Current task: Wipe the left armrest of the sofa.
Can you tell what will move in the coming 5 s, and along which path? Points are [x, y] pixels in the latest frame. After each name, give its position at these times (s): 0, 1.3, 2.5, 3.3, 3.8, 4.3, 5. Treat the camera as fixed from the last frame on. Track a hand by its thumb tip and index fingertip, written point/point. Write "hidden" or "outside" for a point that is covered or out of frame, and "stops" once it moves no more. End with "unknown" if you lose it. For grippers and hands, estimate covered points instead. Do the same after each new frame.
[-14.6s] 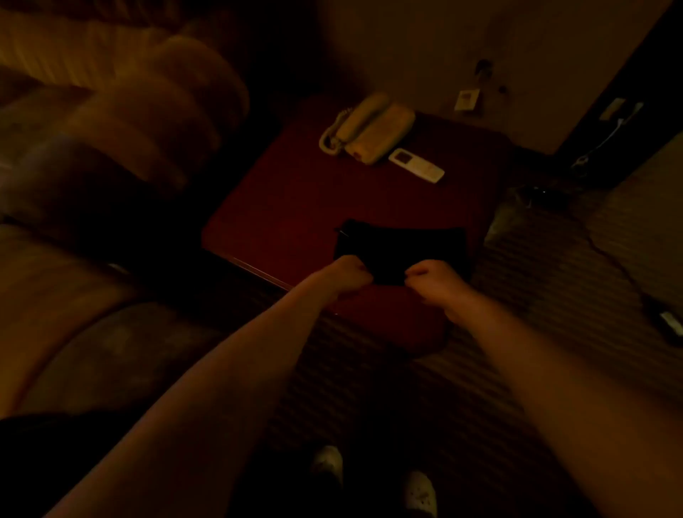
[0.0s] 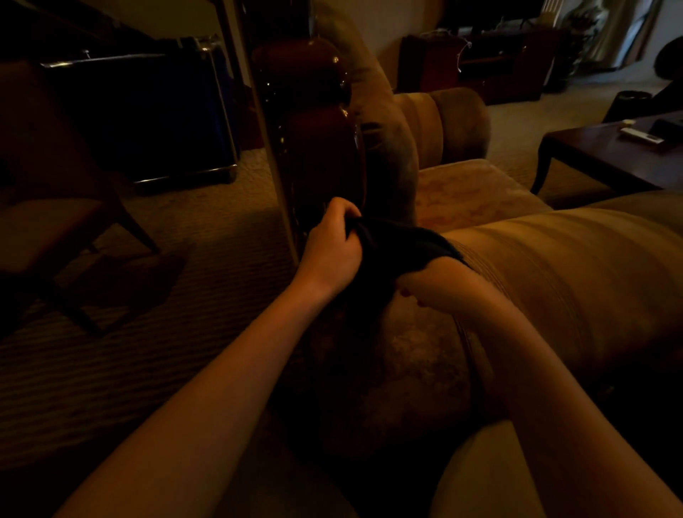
dark cloth rag: [386, 256] [385, 265] [345, 208] [333, 162] [300, 143] [295, 211] [302, 262]
left hand: [354, 221]/[364, 215] [398, 225]/[406, 220] [290, 175]/[277, 155] [232, 163]/[247, 156] [207, 162]/[226, 159] [225, 170]/[243, 173] [256, 190]/[275, 196]
right hand: [426, 236]/[433, 241] [381, 251]/[384, 225] [317, 201]/[343, 189] [275, 99]/[322, 98] [269, 169]/[272, 125] [304, 215]/[302, 204] [299, 285]/[295, 289]

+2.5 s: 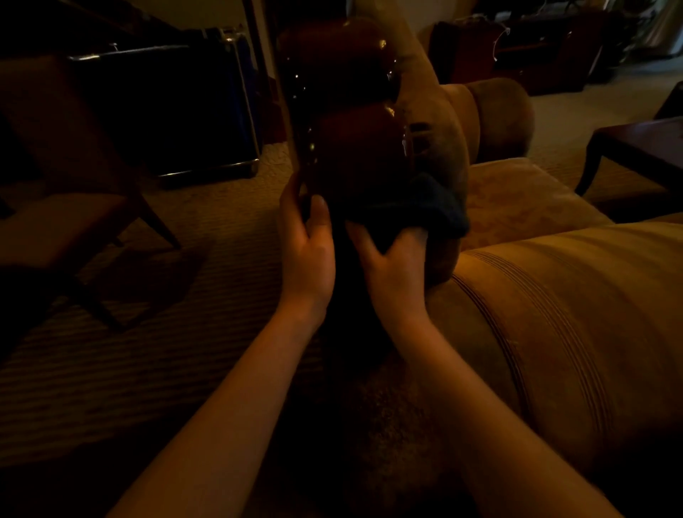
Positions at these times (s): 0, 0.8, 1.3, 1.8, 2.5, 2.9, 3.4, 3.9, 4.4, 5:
dark cloth rag: [384, 226] [373, 172] [333, 148] [323, 228] [328, 285] [341, 289] [387, 231] [386, 258] [396, 264] [394, 265]
left hand: [321, 190]/[305, 162] [250, 173]/[269, 163] [221, 171]/[244, 167] [242, 180]/[264, 185] [278, 204]/[300, 211] [281, 211]/[305, 225] [292, 193]/[276, 182] [304, 191]/[314, 183] [305, 192]/[323, 185] [306, 200]/[330, 195]
right hand: [351, 220]/[381, 203] [305, 93]/[362, 92] [295, 181]/[300, 126] [333, 233]/[331, 219] [324, 311]/[319, 316] [351, 282]/[342, 278] [379, 246]/[386, 233] [341, 247]/[358, 244] [355, 268]/[367, 277] [367, 251]/[358, 290]

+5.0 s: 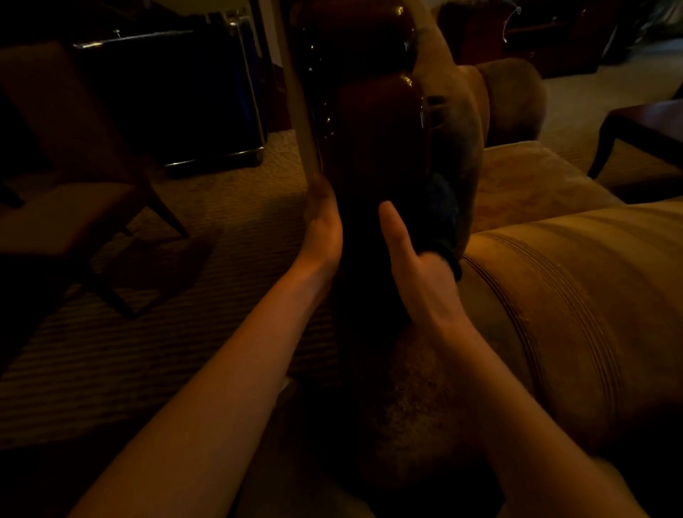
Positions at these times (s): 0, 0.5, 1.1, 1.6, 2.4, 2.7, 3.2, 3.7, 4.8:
dark cloth rag: [411, 235] [384, 271] [401, 159] [388, 195] [400, 289] [388, 264] [383, 263] [387, 254] [392, 207]
left hand: [321, 175]/[343, 172] [330, 180]/[357, 180] [325, 183]/[352, 179] [325, 172]/[351, 177] [330, 182]/[363, 177] [325, 180]/[346, 170] [327, 182]/[354, 179] [331, 183]/[360, 181] [324, 182]/[348, 184]
right hand: [385, 221]/[375, 262] [386, 246]/[377, 212] [374, 147]/[394, 137] [386, 130]/[386, 159] [401, 257]/[394, 285] [387, 231]/[387, 244] [379, 227]/[375, 254] [365, 249]/[374, 276] [373, 197]/[376, 221]

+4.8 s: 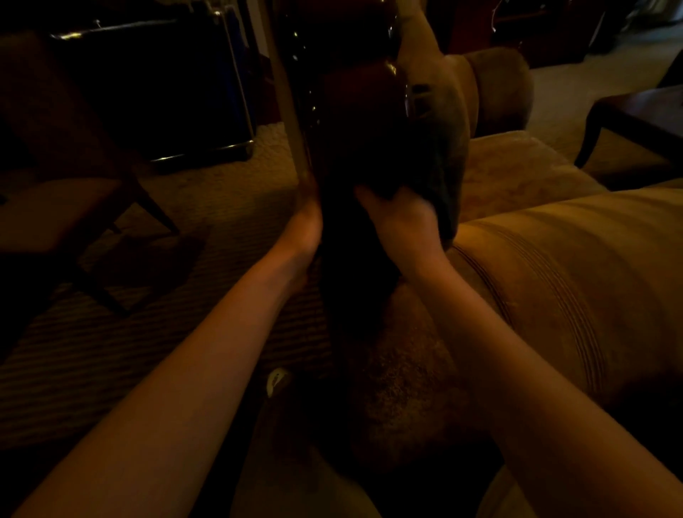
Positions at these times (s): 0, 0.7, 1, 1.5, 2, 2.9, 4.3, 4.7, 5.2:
dark cloth rag: [379, 198] [386, 91] [350, 67] [321, 196] [334, 249] [361, 309] [367, 230] [373, 234] [369, 247]
left hand: [312, 173]/[336, 176] [278, 72]/[268, 52] [263, 111]/[281, 104] [256, 144]/[279, 137] [291, 215]/[286, 189] [313, 279]/[314, 269] [345, 194]/[300, 174] [348, 179]/[322, 173] [328, 230]/[304, 220]
right hand: [360, 188]/[364, 211] [342, 70]/[353, 84] [276, 33]/[294, 29] [286, 114]/[285, 106] [336, 207]/[322, 192] [397, 314]/[392, 289] [387, 199]/[391, 172] [399, 211]/[411, 198] [418, 207]/[421, 189]

